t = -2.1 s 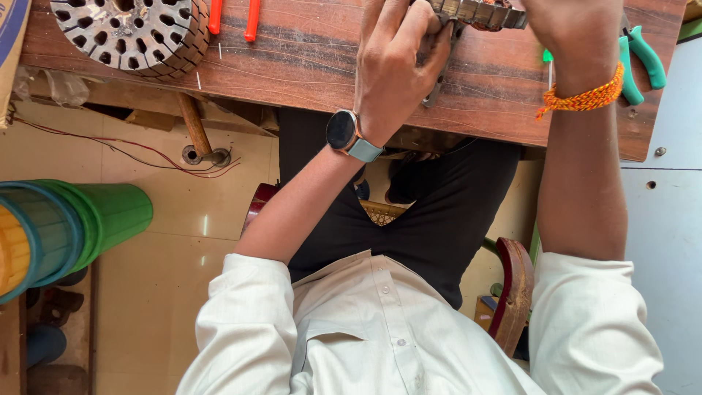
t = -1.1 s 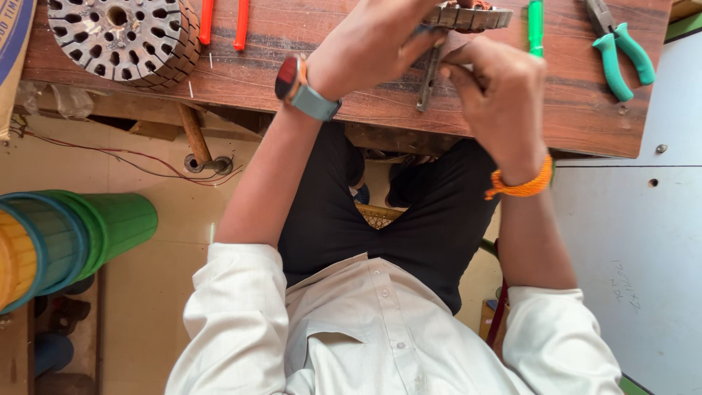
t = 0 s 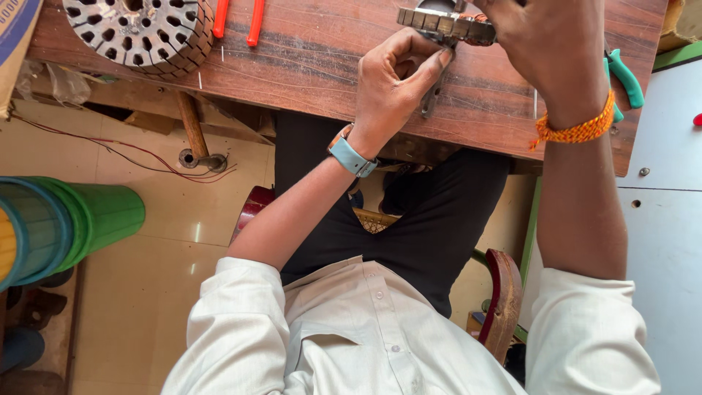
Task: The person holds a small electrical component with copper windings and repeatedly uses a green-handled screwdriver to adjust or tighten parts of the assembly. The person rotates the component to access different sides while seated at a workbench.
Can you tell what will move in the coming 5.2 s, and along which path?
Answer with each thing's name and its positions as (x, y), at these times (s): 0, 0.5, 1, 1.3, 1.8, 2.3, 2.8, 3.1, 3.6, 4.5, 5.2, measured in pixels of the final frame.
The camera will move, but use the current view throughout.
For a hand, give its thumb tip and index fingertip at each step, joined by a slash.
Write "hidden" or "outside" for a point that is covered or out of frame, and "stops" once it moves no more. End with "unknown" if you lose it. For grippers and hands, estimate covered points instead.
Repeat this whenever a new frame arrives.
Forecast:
round metal stator with copper windings: (446, 23) (476, 31) (461, 28) (470, 29) (466, 25) (465, 22) (462, 18) (460, 29) (464, 27) (454, 24) (450, 28)
left hand: (445, 56)/(440, 59) (453, 53)/(466, 24) (439, 41)/outside (445, 48)/(481, 2) (440, 52)/(461, 6) (430, 45)/(451, 0) (426, 53)/(455, 4) (437, 49)/outside (442, 44)/outside (413, 48)/(455, 19) (419, 78)/(446, 64)

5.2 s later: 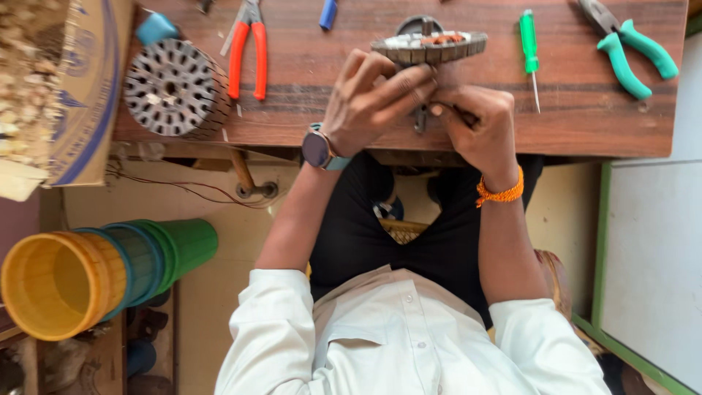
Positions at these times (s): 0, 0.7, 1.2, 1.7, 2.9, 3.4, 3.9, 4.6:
round metal stator with copper windings: (430, 46) (415, 50) (440, 46) (442, 44) (430, 44) (422, 45) (422, 47) (443, 46)
left hand: (411, 96)/(431, 80) (419, 80)/(420, 78) (430, 70)/(434, 66) (416, 75)/(419, 29) (425, 96)/(423, 81) (419, 75)/(427, 70) (424, 76)/(414, 54) (435, 59)/outside
right hand: (439, 107)/(439, 102) (432, 40)/(433, 35) (457, 14)/(455, 10) unknown

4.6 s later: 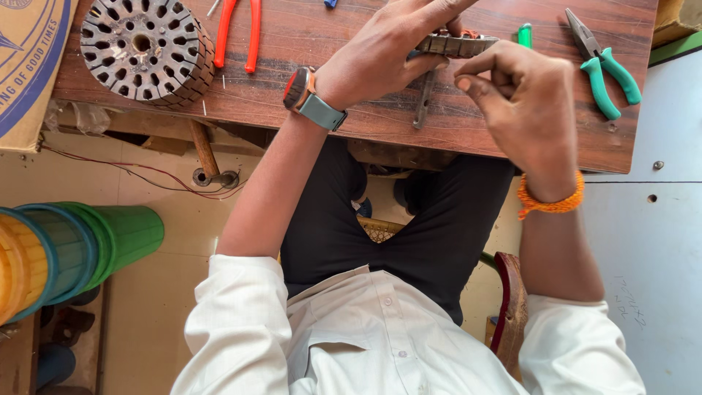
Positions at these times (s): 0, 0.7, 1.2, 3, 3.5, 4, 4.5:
round metal stator with copper windings: (452, 44) (449, 43) (452, 42) (437, 40) (445, 40) (456, 44) (455, 44)
left hand: (436, 57)/outside (444, 57)/(454, 26) (447, 53)/(459, 17) (427, 74)/(386, 28) (429, 57)/(387, 23) (434, 55)/(456, 11) (436, 57)/(460, 24)
right hand: (464, 77)/(465, 69) (480, 53)/(485, 49) (457, 84)/(456, 77) (464, 13)/(476, 17) unknown

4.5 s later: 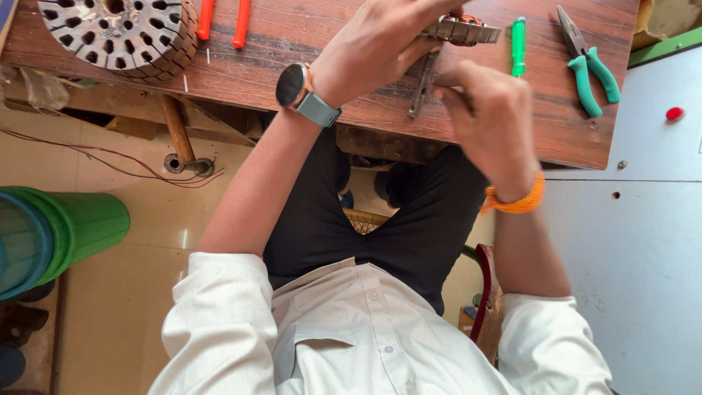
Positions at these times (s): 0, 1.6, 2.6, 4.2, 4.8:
left hand: (433, 43)/(461, 9) (435, 40)/outside (438, 33)/outside (439, 43)/(466, 2) (438, 41)/(463, 5)
right hand: (443, 84)/(444, 84) outside (450, 73)/(450, 72) unknown

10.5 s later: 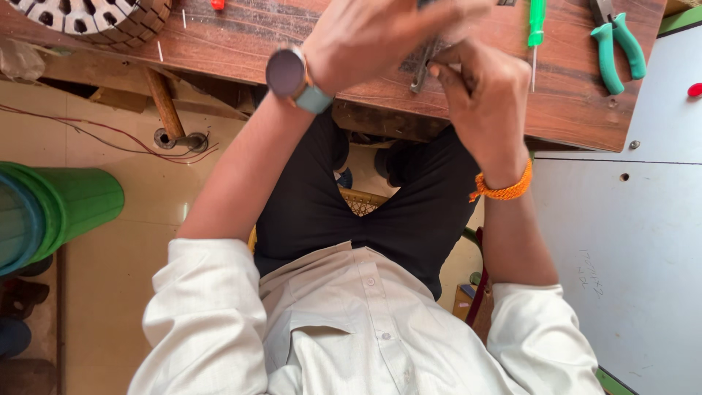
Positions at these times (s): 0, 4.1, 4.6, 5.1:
right hand: (437, 60)/(444, 62) (471, 50)/(477, 54) (489, 51)/(490, 46) (457, 75)/(453, 75)

